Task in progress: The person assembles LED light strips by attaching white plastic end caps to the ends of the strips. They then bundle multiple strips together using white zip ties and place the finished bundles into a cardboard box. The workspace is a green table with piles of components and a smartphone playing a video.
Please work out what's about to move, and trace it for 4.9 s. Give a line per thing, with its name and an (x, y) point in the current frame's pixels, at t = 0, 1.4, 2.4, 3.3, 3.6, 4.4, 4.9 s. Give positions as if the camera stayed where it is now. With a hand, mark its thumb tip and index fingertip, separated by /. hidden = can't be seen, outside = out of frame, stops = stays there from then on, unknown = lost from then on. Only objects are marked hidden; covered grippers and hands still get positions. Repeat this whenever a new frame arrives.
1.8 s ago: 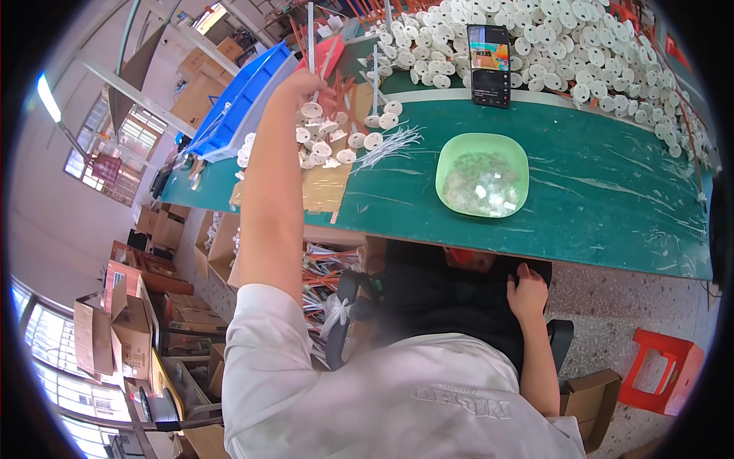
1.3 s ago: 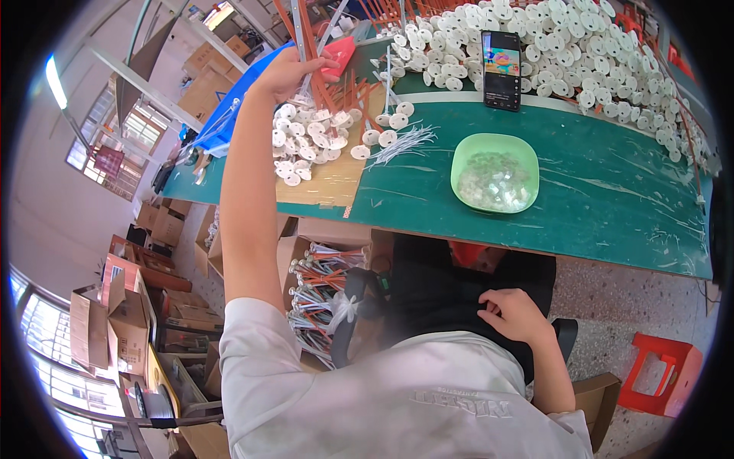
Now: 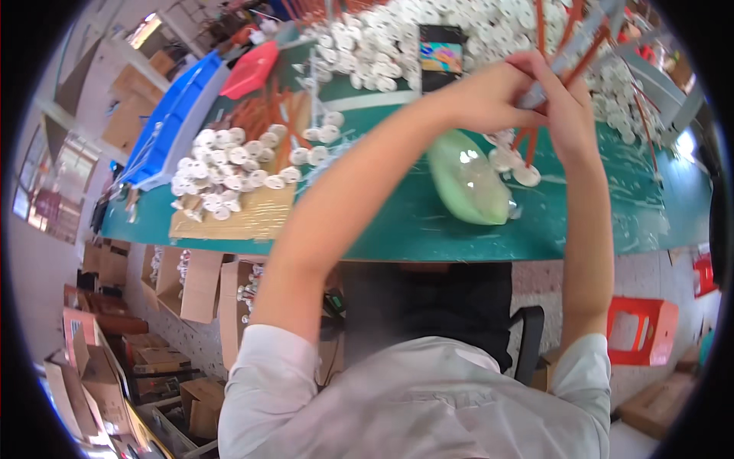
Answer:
green plastic bowl: (468, 179) (451, 202) (502, 310) (500, 288) (497, 293) (492, 299) (486, 297)
bundle of LED strips with white caps: (545, 90) (550, 127) (560, 137) stops
left hand: (541, 127)/(530, 112) (427, 264)/(423, 230) (470, 343)/(471, 327) (471, 317)/(469, 300) (469, 319)/(469, 301) stops
right hand: (533, 56)/(510, 64) (544, 141)/(553, 116) (506, 157)/(487, 149) (498, 249)/(493, 188) (496, 276)/(496, 209) (502, 343)/(506, 273) (491, 330)/(499, 265)

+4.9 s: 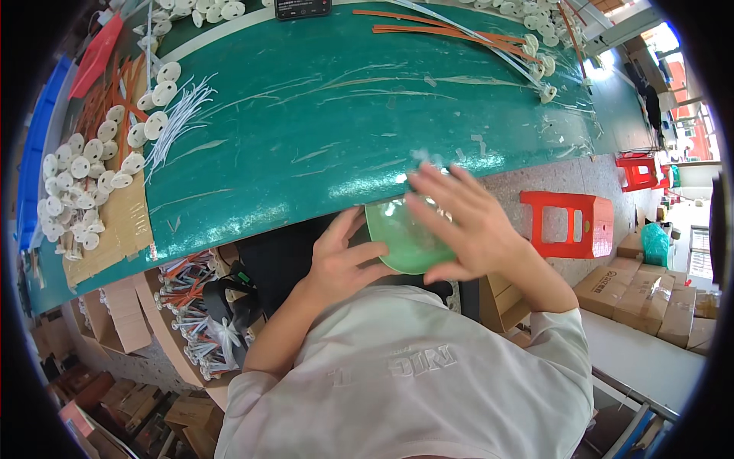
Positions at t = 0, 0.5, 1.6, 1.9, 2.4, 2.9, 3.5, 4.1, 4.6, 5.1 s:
green plastic bowl: (405, 234) (419, 227) (410, 233) (409, 237) (416, 241) (423, 232) (424, 230) (412, 239) (416, 243) (445, 275)
left hand: (398, 267)/(389, 247) (394, 271)/(384, 247) (395, 270)/(384, 247) (395, 270)/(385, 249) (390, 269)/(379, 249) (396, 266)/(387, 249) (400, 267)/(393, 248) (395, 273)/(386, 255) (398, 288)/(388, 270) (407, 314)/(404, 297)
right hand: (424, 278)/(414, 197) (458, 218)/(484, 140) (413, 231)/(418, 158) (421, 263)/(404, 192) (416, 199)/(402, 128) (431, 120)/(440, 76) (413, 141)/(416, 86) (430, 274)/(422, 207) (423, 233)/(432, 186) (571, 232)/(566, 238)

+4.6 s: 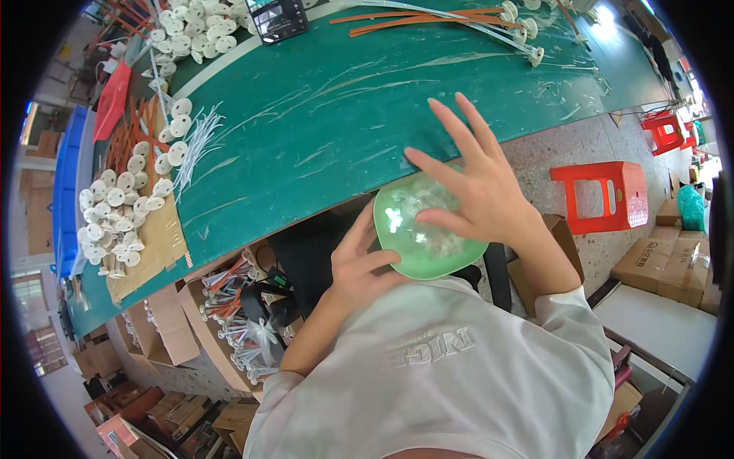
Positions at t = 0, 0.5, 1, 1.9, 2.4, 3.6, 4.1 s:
green plastic bowl: (427, 227) (459, 256) (393, 193) (302, 131) (297, 129) (313, 127) (312, 127)
left hand: (415, 273)/(402, 256) (425, 298)/(419, 281) (374, 281)/(354, 257) (297, 194)/(277, 184) (294, 196)/(282, 176) (304, 192)/(284, 169) (311, 191)/(286, 172)
right hand: (424, 214)/(427, 168) (576, 192)/(574, 200) (568, 171)/(564, 179) (543, 86)/(545, 81) (354, 121)/(347, 109) (550, 137)/(556, 122) (554, 132)/(556, 125)

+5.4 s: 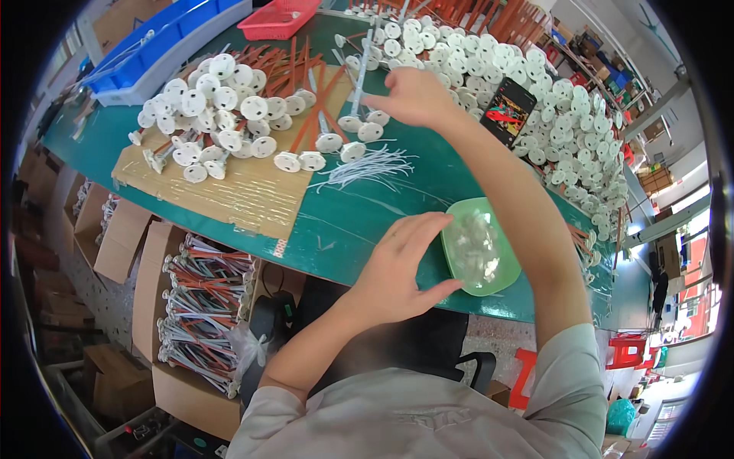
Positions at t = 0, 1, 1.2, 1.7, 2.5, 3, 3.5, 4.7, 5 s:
bundle of LED strips with white caps: (577, 241) (577, 241) (577, 241) (577, 241) (577, 241) (577, 241) (577, 241) (567, 179) (485, 139)
small bunch of LED strips with white caps: (360, 85) (310, 65) (326, 42) (513, 29) (364, 77) (380, 78) (568, 196) hidden hidden
left hand: (454, 280)/(450, 218) (445, 266)/(432, 250) (444, 263)/(430, 251) (438, 255)/(425, 248) (445, 267)/(431, 258) (447, 268)/(434, 259) (440, 271)/(431, 258) unknown
right hand: (370, 106)/(395, 99) (304, 50)/(308, 64) (318, 20)/(318, 37) outside/(491, 6) (339, 102)/(354, 97) (378, 96)/(388, 97) (572, 227)/(575, 195) (606, 176)/(613, 169) (410, 140)/(431, 102)

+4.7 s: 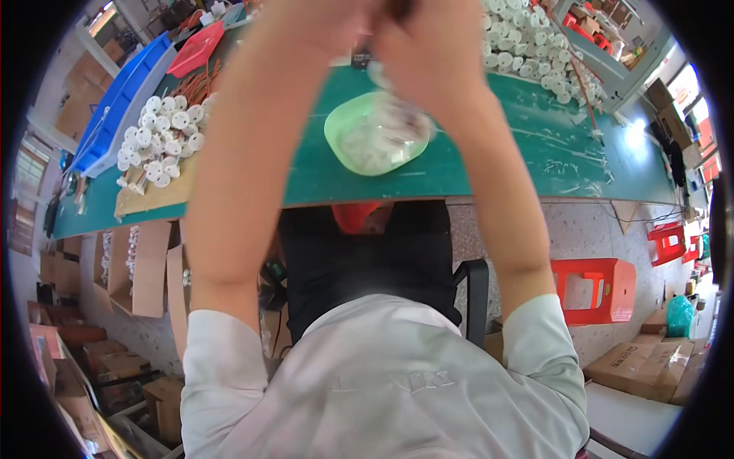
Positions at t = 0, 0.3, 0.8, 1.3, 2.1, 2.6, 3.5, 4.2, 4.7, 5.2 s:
bundle of LED strips with white caps: (392, 29) (223, 51) (227, 74) (235, 56) (229, 98) (227, 108) (343, 216) (406, 250) (274, 218) (277, 224)
left hand: outside outside (217, 4)/(213, 10) outside/(233, 14) outside/(216, 3) (221, 17)/(218, 32) (344, 277)/(341, 222) (375, 285)/(386, 284) (245, 233)/(279, 241) (253, 231)/(279, 224)
right hand: outside (234, 75)/(237, 51) (219, 101)/(237, 66) (221, 105)/(236, 77) (211, 123)/(230, 73) (213, 143)/(225, 100) (299, 225)/(314, 248) (341, 249)/(347, 232) (305, 130)/(308, 130) (308, 93)/(306, 95)

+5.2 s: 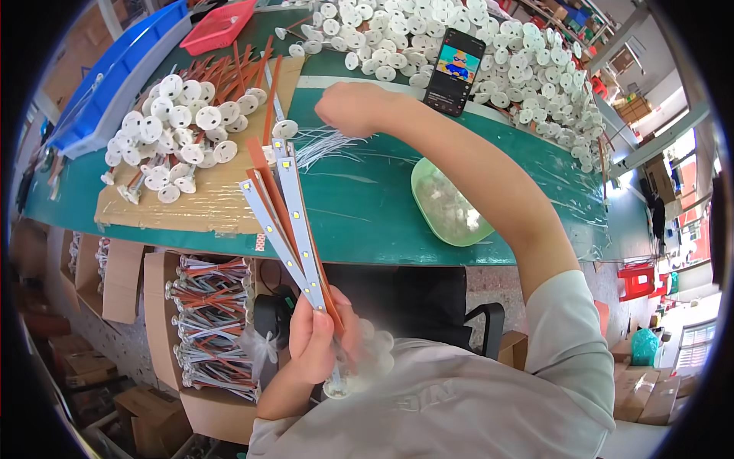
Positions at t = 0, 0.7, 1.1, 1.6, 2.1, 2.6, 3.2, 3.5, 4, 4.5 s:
bundle of LED strips with white caps: (312, 281) (342, 297) (406, 293) (447, 311) (441, 298) (441, 285) (444, 294) (441, 292) (448, 302) (447, 304)
white zip tie: hidden (333, 100) (390, 300) (420, 310) (445, 317) (450, 301) (449, 320) stops
left hand: (318, 312)/(343, 299) (357, 321)/(367, 279) (408, 325)/(415, 281) (442, 332)/(441, 306) (444, 318)/(443, 308) (436, 304)/(437, 301) (434, 310)/(447, 305) (435, 309)/(444, 306) (438, 319)/(438, 303) (438, 320)/(438, 304)
right hand: (346, 119)/(341, 120) (367, 123)/(368, 121) (444, 289)/(442, 288) (449, 350)/(435, 329) (459, 313)/(451, 322) (449, 311)/(463, 306) (453, 315)/(459, 309) (450, 312)/(456, 303) (447, 313)/(448, 312) (458, 310)/(454, 301)

